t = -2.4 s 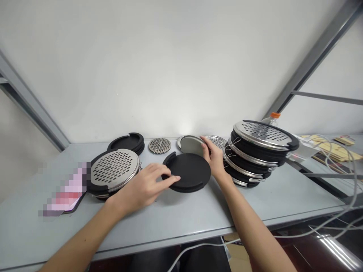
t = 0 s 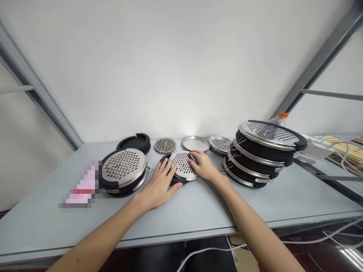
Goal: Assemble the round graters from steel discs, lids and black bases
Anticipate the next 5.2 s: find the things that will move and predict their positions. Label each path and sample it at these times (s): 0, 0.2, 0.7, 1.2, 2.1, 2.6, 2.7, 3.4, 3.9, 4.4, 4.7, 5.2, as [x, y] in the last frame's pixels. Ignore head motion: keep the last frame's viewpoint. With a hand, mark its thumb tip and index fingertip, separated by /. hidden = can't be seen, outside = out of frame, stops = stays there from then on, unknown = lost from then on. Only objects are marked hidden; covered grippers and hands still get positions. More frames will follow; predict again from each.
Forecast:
left hand: [180, 183]/[179, 164] [179, 180]/[179, 165] [181, 172]/[180, 168] [178, 171]/[178, 162] [182, 182]/[169, 152] [180, 181]/[164, 148] [179, 181]/[165, 148] [180, 181]/[168, 151] [179, 179]/[168, 150] [179, 179]/[171, 151] stops
right hand: [189, 159]/[187, 155] [189, 160]/[187, 155] [189, 160]/[187, 157] [183, 160]/[184, 160] [190, 182]/[184, 154] [191, 180]/[185, 154] [191, 181]/[185, 154] [188, 182]/[185, 159] [195, 180]/[190, 153] stops

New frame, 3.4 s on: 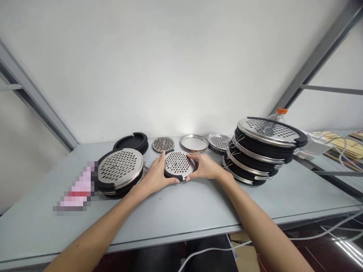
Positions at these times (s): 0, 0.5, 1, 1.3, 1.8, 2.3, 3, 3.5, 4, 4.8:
left hand: [179, 180]/[166, 150] [178, 179]/[166, 149] [178, 179]/[169, 151] [178, 180]/[172, 151] [177, 180]/[171, 152] [181, 184]/[169, 151] [179, 184]/[171, 152] [179, 174]/[171, 156] [179, 174]/[170, 156] [179, 185]/[167, 150]
right hand: [187, 181]/[184, 158] [194, 179]/[188, 152] [193, 180]/[188, 153] [192, 180]/[187, 154] [192, 181]/[186, 155] [190, 185]/[185, 152] [191, 185]/[184, 155] [189, 192]/[178, 160] [190, 188]/[182, 159] [194, 182]/[187, 155]

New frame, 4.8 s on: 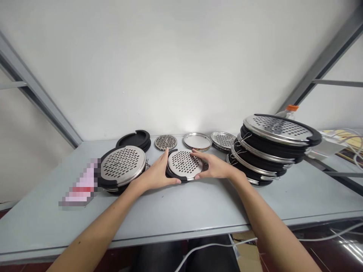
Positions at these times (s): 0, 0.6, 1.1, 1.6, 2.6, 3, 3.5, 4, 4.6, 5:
black round plastic base: [181, 169] [181, 170] [181, 169] [180, 170] [179, 170] [174, 169] [178, 158] [185, 158] [183, 160] [183, 160]
perforated steel grater disc: [185, 164] [183, 165] [184, 165] [183, 166] [181, 165] [178, 166] [183, 153] [185, 145] stops
left hand: [181, 183]/[169, 148] [183, 183]/[169, 147] [183, 183]/[170, 149] [182, 184]/[175, 150] [181, 185]/[175, 153] [183, 187]/[182, 161] [178, 164]/[182, 151] [172, 156]/[173, 144] stops
right hand: [197, 180]/[190, 153] [193, 182]/[188, 157] [196, 179]/[190, 151] [194, 179]/[189, 152] [191, 179]/[188, 152] [191, 160]/[186, 152] [195, 157]/[192, 144] [197, 154]/[197, 140] [194, 155]/[192, 143] [194, 155]/[192, 143]

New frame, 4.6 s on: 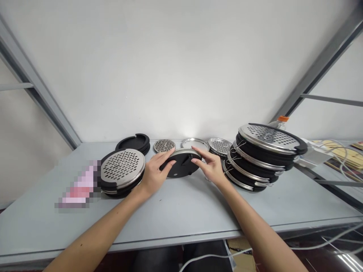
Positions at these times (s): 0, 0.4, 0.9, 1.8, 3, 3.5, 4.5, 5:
black round plastic base: [181, 165] [182, 165] [171, 167] [168, 169] [179, 167] [180, 178] [176, 181] [176, 181]
perforated steel grater disc: [183, 153] [183, 152] [174, 162] [174, 167] [179, 151] hidden hidden hidden
left hand: [173, 161]/[175, 149] [173, 160]/[174, 148] [176, 169]/[181, 162] [178, 177]/[184, 159] [173, 158]/[176, 155] [185, 192]/[181, 157] [183, 208]/[186, 172] unknown
right hand: [192, 160]/[191, 148] [192, 160]/[191, 148] [198, 154]/[195, 151] [191, 170]/[183, 158] [193, 160]/[191, 153] [187, 163]/[184, 166] [205, 159]/[200, 158] [205, 169]/[199, 166]

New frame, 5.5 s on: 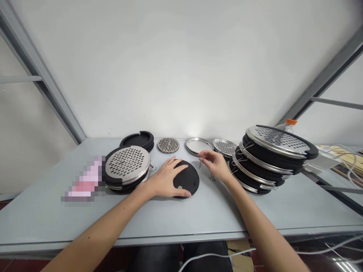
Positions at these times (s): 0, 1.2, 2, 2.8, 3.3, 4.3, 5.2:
small metal ring clip: [201, 162] [191, 167] [189, 167] [188, 166] [187, 167] [187, 169] [180, 156]
left hand: [189, 197]/[189, 167] [190, 175]/[193, 173] [188, 173]/[192, 172] [185, 170]/[187, 166] [182, 165]/[185, 161] [182, 165]/[186, 166] [181, 172]/[177, 156]
right hand: [200, 158]/[199, 155] [191, 166]/[192, 161] [192, 161]/[190, 159] [190, 163]/[188, 162] [189, 165]/[187, 164] [190, 169]/[184, 172] [183, 155]/[179, 156]

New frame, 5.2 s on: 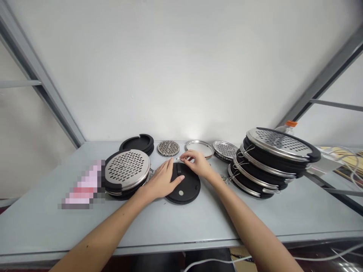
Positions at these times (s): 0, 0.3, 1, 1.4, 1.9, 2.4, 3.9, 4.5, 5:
left hand: [182, 176]/[178, 159] [182, 177]/[178, 159] [179, 170]/[180, 161] [181, 168]/[178, 162] [181, 169]/[177, 163] [181, 169]/[177, 160] [181, 168]/[178, 165] stops
right hand: [184, 159]/[180, 159] [184, 163]/[180, 162] [184, 163]/[178, 161] [185, 163]/[178, 162] [185, 163]/[179, 163] [185, 163]/[178, 163] [185, 165]/[181, 169] stops

